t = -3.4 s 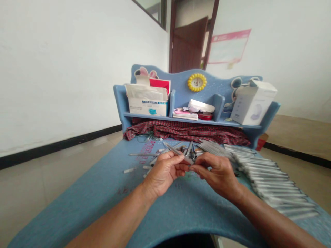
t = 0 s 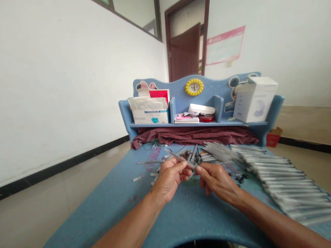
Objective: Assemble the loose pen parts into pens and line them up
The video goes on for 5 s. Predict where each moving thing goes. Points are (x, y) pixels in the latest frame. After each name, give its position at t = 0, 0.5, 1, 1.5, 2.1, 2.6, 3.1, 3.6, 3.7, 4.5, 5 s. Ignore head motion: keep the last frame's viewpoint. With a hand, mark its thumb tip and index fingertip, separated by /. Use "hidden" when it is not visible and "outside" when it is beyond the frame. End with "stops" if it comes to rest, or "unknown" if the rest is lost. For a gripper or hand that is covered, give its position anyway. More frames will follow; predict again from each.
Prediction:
translucent grey pen: (182, 160) (181, 159) (180, 159) (180, 158) (192, 153) (192, 153) (193, 153) (195, 147) (196, 148) (198, 145) (198, 146)
left hand: (188, 163)/(186, 163) (188, 163)/(185, 162) (188, 162)/(185, 162) (189, 163)/(187, 163) (173, 157)/(173, 158) (175, 165)/(177, 167) (181, 167)/(183, 169) (192, 173)/(193, 172) (193, 172)/(193, 171) (194, 167)/(196, 167) (192, 165)/(193, 162)
right hand: (196, 170)/(199, 181) (196, 169)/(198, 179) (194, 169)/(197, 175) (196, 168)/(196, 179) (198, 165)/(202, 173) (198, 166)/(202, 172) (199, 165)/(203, 172) (202, 160)/(205, 166) (202, 160)/(206, 166) stops

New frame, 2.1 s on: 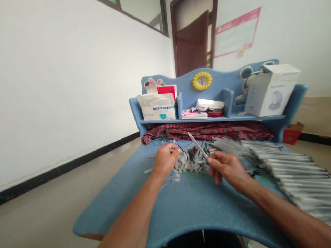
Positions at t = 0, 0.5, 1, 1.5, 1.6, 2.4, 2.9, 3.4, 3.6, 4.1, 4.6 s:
translucent grey pen: (199, 147) (200, 146) (200, 146) (203, 141) (204, 142) (206, 139) (206, 140) (204, 145) (202, 147) (200, 150) (198, 153)
left hand: (181, 151)/(180, 152) (183, 159)/(184, 160) (188, 161)/(191, 162) (199, 166)/(201, 165) (201, 165)/(201, 164) (202, 160)/(204, 161) (199, 159)/(201, 156) (179, 150)/(181, 151) (173, 151)/(174, 152) (172, 156)/(174, 156) (172, 157)/(175, 158)
right hand: (206, 159)/(209, 167) (205, 159)/(209, 165) (206, 159)/(211, 165) (209, 154)/(212, 160) (210, 153)/(213, 160) (212, 151)/(216, 157) (212, 152)/(214, 158) (211, 155)/(213, 161) (209, 158)/(212, 163) (208, 161)/(211, 167) (208, 164)/(211, 169)

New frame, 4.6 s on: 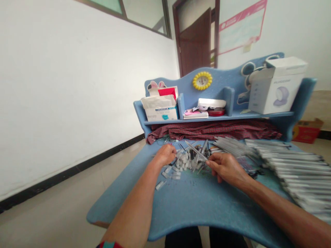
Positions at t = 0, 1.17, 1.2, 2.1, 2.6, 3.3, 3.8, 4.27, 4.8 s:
translucent grey pen: (198, 152) (194, 155) (194, 155) (194, 155) (194, 155) (194, 156) (193, 156) (193, 171) (190, 172)
left hand: (173, 156)/(176, 157) (171, 158)/(174, 158) (171, 158)/(174, 158) (171, 158)/(174, 159) (172, 158)/(174, 159) (172, 157)/(174, 156) (177, 158)/(178, 159) (178, 160)/(178, 161) (179, 161)/(178, 164)
right hand: (206, 163)/(209, 168) (205, 165)/(208, 170) (205, 165)/(208, 170) (205, 166)/(208, 172) (205, 167)/(208, 172) (205, 167)/(208, 172) (205, 167)/(209, 173) (207, 179)/(211, 185) (203, 180)/(204, 186)

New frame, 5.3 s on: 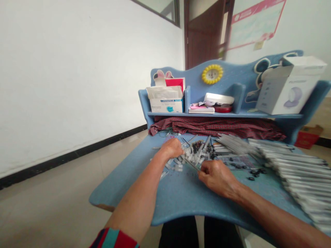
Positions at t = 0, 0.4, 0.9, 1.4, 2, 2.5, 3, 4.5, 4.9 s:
translucent grey pen: (191, 164) (194, 155) (212, 146) (220, 158) (219, 159) (218, 160) (222, 153) outside hidden
left hand: (183, 154)/(180, 155) (184, 144)/(182, 144) (200, 155)/(199, 152) (215, 174)/(213, 175) (216, 176)/(214, 176) (216, 176)/(213, 176) (220, 165)/(215, 164) (217, 161)/(213, 163) (195, 142)/(192, 145)
right hand: (203, 173)/(204, 180) (206, 163)/(209, 171) (226, 136)/(227, 141) (221, 146)/(224, 153) (219, 149)/(223, 156) (218, 151)/(222, 157) (234, 141)/(226, 134) outside unknown

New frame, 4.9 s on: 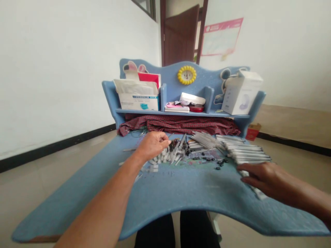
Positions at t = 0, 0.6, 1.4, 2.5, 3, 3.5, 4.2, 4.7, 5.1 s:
translucent grey pen: hidden hidden hidden hidden hidden hidden (189, 141) (190, 149) (198, 155)
thin pen refill: hidden hidden hidden hidden (206, 139) (205, 138) (199, 143) hidden hidden
small black pen end plug: hidden hidden hidden hidden hidden hidden hidden (215, 163) (209, 154)
left hand: (170, 142)/(168, 145) (170, 146)/(167, 150) (178, 148)/(183, 143) (168, 145)/(172, 144) (170, 145)/(173, 145) (172, 149)/(177, 149) (186, 152)/(188, 149) (188, 158)/(189, 155) (190, 167)/(192, 165)

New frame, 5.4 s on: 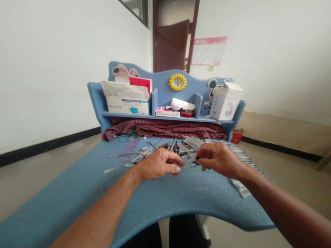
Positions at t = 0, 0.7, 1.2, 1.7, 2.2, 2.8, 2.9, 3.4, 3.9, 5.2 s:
translucent grey pen: (188, 162) (188, 163) (189, 164) (190, 165) (189, 163) (189, 165) (190, 165) (190, 166) (190, 160) (254, 186)
left hand: (180, 172)/(184, 169) (180, 171)/(183, 170) (181, 171)/(184, 171) (182, 172)/(184, 171) (182, 171)/(183, 169) (182, 172)/(184, 171) (182, 172)/(184, 170) (184, 174)/(185, 172) (183, 164)/(187, 163) (187, 166)/(185, 165)
right hand: (198, 162)/(199, 162) (199, 164)/(198, 167) (199, 167)/(198, 165) (198, 166)/(199, 170) (197, 161)/(202, 169) (194, 158)/(201, 169) (196, 156)/(203, 171) (195, 160)/(205, 174) (195, 155)/(203, 166) (266, 175)/(259, 175)

